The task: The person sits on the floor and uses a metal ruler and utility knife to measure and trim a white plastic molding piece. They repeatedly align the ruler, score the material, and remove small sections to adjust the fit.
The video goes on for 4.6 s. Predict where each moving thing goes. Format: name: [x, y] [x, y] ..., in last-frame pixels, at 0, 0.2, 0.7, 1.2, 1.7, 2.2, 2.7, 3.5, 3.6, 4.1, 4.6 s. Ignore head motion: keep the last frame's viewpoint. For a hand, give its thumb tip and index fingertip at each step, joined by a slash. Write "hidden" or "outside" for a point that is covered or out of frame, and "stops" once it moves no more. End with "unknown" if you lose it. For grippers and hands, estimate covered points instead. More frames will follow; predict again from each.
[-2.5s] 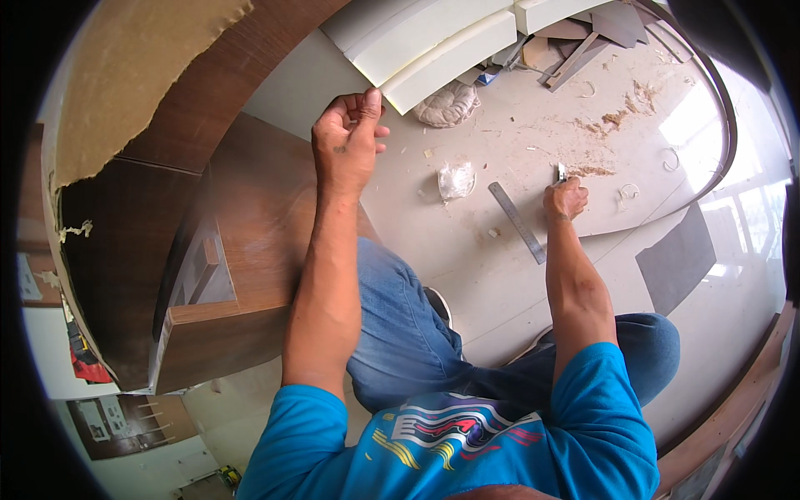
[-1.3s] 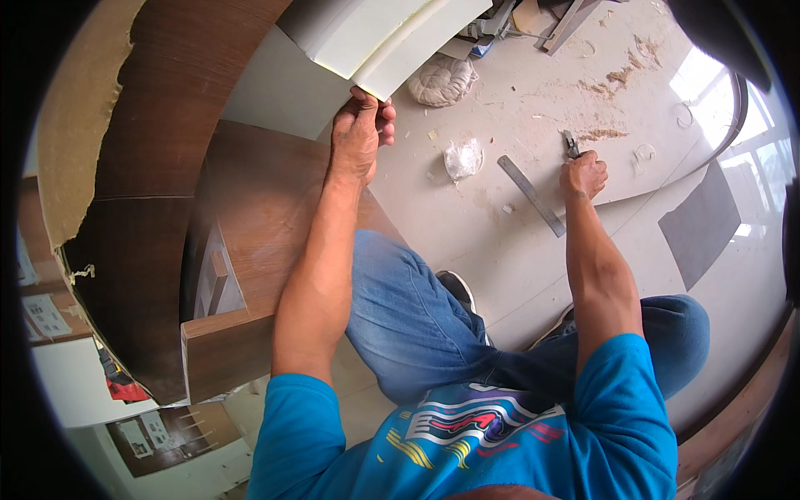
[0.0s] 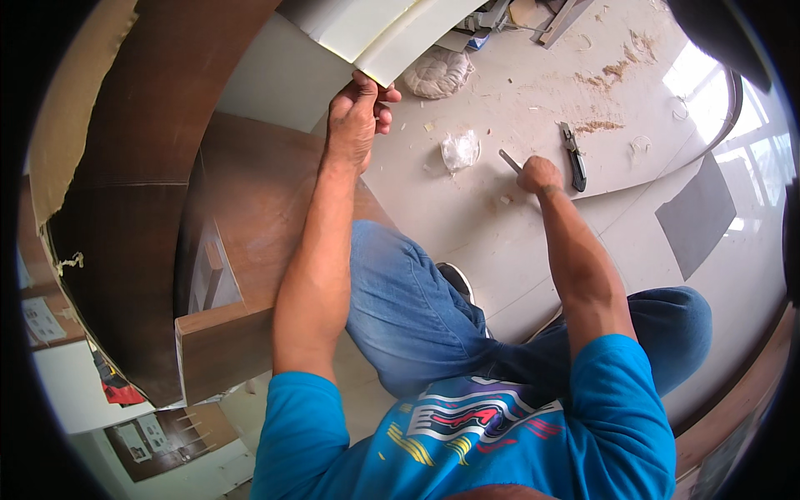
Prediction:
metal ruler: [530, 179] [508, 141] [416, 91] [357, 104] [349, 106] [345, 107] [343, 105] [343, 111] [341, 110] [344, 104] [343, 104]
left hand: [363, 69]/[387, 90] [364, 72]/[383, 91] [399, 117]/[387, 114] [320, 106]/[326, 112] [306, 102]/[314, 95] [298, 109]/[303, 98] [307, 102]/[314, 97] [310, 104]/[317, 100] [309, 104]/[315, 99] [313, 98]/[318, 94] [312, 97]/[319, 94]
right hand: [525, 172]/[527, 174] [504, 124]/[507, 124] [435, 84]/[429, 89] [425, 88]/[417, 88] [413, 88]/[406, 88] [407, 86]/[400, 87] stops

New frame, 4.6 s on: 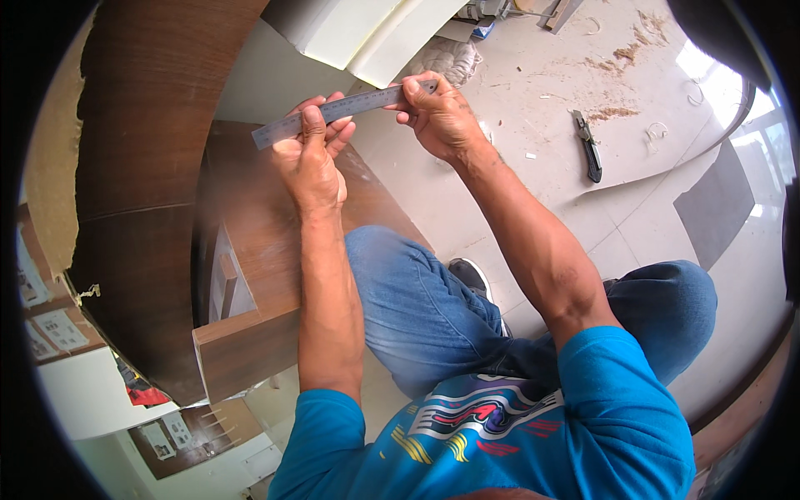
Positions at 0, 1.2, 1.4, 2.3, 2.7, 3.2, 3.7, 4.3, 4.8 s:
metal ruler: [344, 106] [369, 100] [371, 102] [369, 101] [367, 103] [374, 91] [361, 94] stops
left hand: [311, 103]/[319, 98] [324, 113]/[328, 104] [328, 118]/[330, 108] [329, 113]/[336, 106] [335, 113]/[338, 105] [349, 96]/[348, 92] [332, 98]/[334, 92] [336, 96]/[337, 94] [342, 85]/[342, 86]
right hand: [410, 78]/[407, 81] [418, 75]/[416, 75] [417, 77]/[416, 78] [415, 71]/[414, 72] [414, 69]/[415, 71] [424, 51]/[425, 54] [420, 62]/[414, 56] [408, 64]/[402, 73] [420, 56]/[399, 74]

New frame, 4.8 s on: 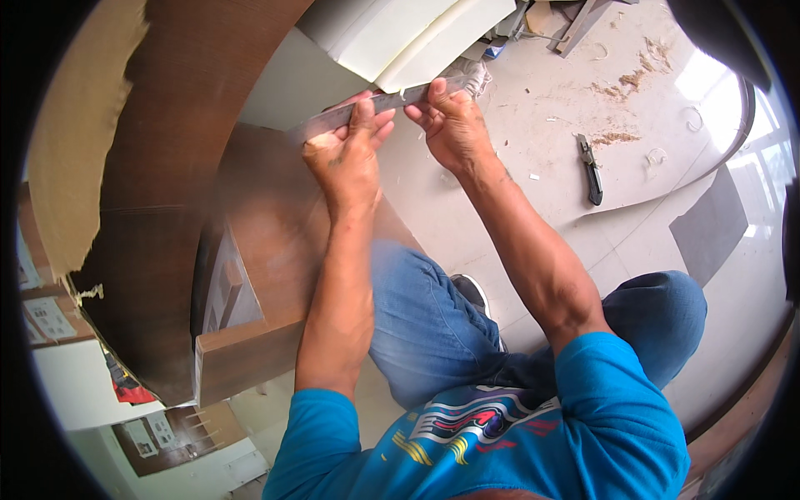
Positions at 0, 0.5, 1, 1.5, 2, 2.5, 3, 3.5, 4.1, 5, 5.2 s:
metal ruler: [380, 104] [389, 96] [386, 98] [388, 96] [409, 119] [542, 147] [520, 167] [514, 174] [510, 180] [474, 71] [467, 76]
left hand: [365, 96]/[362, 96] [356, 103]/[356, 98] [347, 111]/[351, 110] [348, 110]/[353, 110] [397, 131]/[392, 127] [382, 79]/[373, 88] [374, 85]/[371, 91] [377, 85]/[371, 90] [384, 81]/[370, 86] [377, 123]/[370, 90] [399, 133]/[396, 91]
right hand: [441, 73]/[418, 89] [446, 67]/[437, 83] [440, 61]/[430, 76] [441, 64]/[431, 76] [464, 84]/[451, 89] [526, 105]/[527, 115] [503, 128]/[503, 141] [499, 137]/[501, 149] [510, 145]/[508, 150] [519, 25]/[510, 21] [503, 22]/[496, 20]

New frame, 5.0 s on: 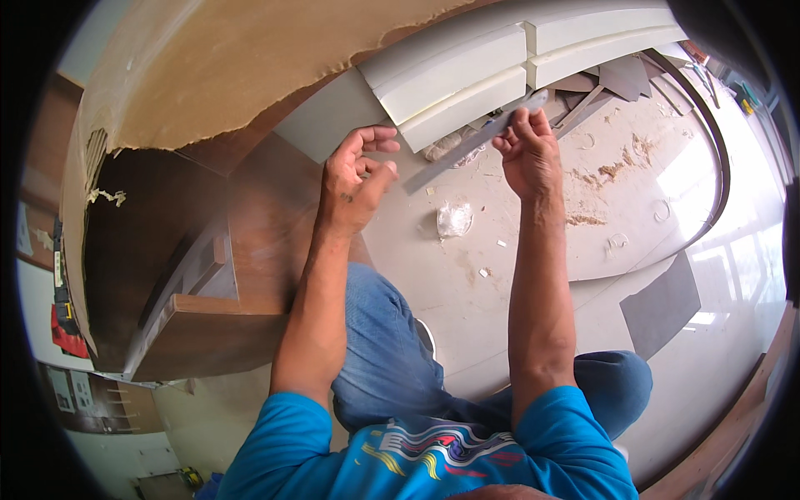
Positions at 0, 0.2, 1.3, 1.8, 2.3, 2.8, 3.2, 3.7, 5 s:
metal ruler: [476, 140] [471, 143] [466, 102] [457, 107] [457, 102] [464, 98] [482, 100] [459, 100] [438, 102]
left hand: [389, 161]/[391, 132] [405, 175]/[412, 140] [452, 165]/[447, 170] [435, 153]/[445, 167] [441, 152]/[444, 170] [443, 147]/[449, 170] [469, 151]/[476, 175] [438, 145]/[443, 168] [407, 154]/[404, 176]
right hand: [523, 111]/[517, 105] [512, 106]/[507, 102] [477, 75]/[509, 23] [470, 85]/[475, 16] [471, 81]/[479, 13] [470, 80]/[480, 30] [484, 73]/[487, 24] [470, 77]/[479, 24] [457, 81]/[476, 13]

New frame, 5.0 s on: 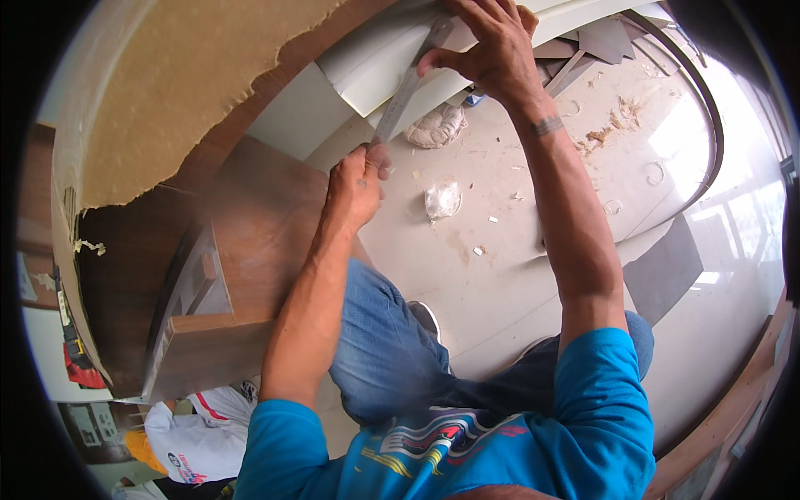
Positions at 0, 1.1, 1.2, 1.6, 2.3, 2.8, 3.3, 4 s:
metal ruler: [406, 86] [391, 97] [391, 97] [393, 103] [381, 110] [382, 107] [459, 193] [464, 203]
left hand: [382, 144]/[383, 165] [364, 149]/[360, 161] [363, 147]/[358, 159] [383, 159]/[381, 175] [367, 151]/[354, 162] [366, 151]/[345, 171] [432, 216]/[404, 226] [427, 225]/[401, 231]
right hand: [422, 63]/outside [417, 61]/[417, 16] [418, 59]/[417, 16] [402, 87]/[404, 19] [398, 86]/[397, 28] [397, 84]/[397, 29] [376, 117]/[363, 91] [424, 134]/[416, 127]

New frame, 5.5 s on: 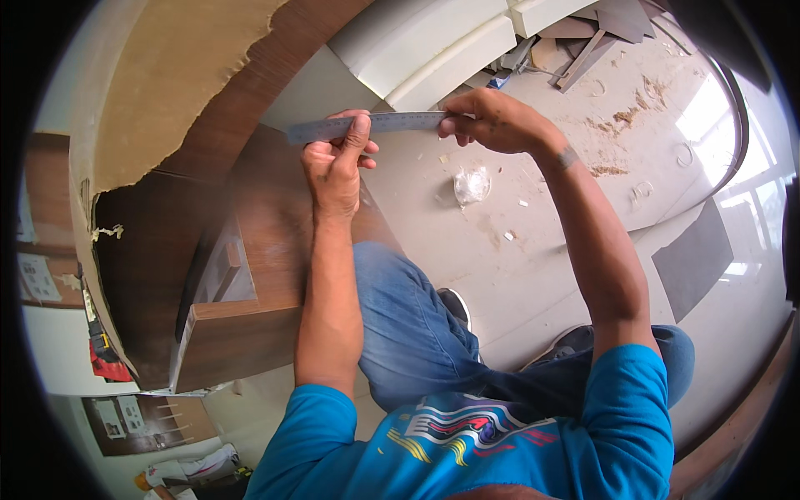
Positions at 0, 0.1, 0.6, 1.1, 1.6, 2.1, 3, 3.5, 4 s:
metal ruler: [379, 122] [382, 124] [382, 112] [371, 110] [369, 107] [394, 102] [372, 118] [353, 111] [350, 104]
left hand: [360, 113]/[361, 115] [355, 110]/[357, 112] [367, 109]/[360, 102] [352, 107]/[349, 104] [332, 108]/[335, 106] [334, 117]/[343, 124] [345, 113]/[341, 102] [333, 104]/[335, 101] [330, 98]/[330, 94]
right hand: [444, 125]/[450, 132] [448, 125]/[453, 133] [438, 113]/[448, 119] [435, 110]/[448, 112] [437, 98]/[451, 96] [451, 73]/[453, 75] [450, 128]/[450, 126] [425, 105]/[441, 113] [418, 98]/[414, 107]

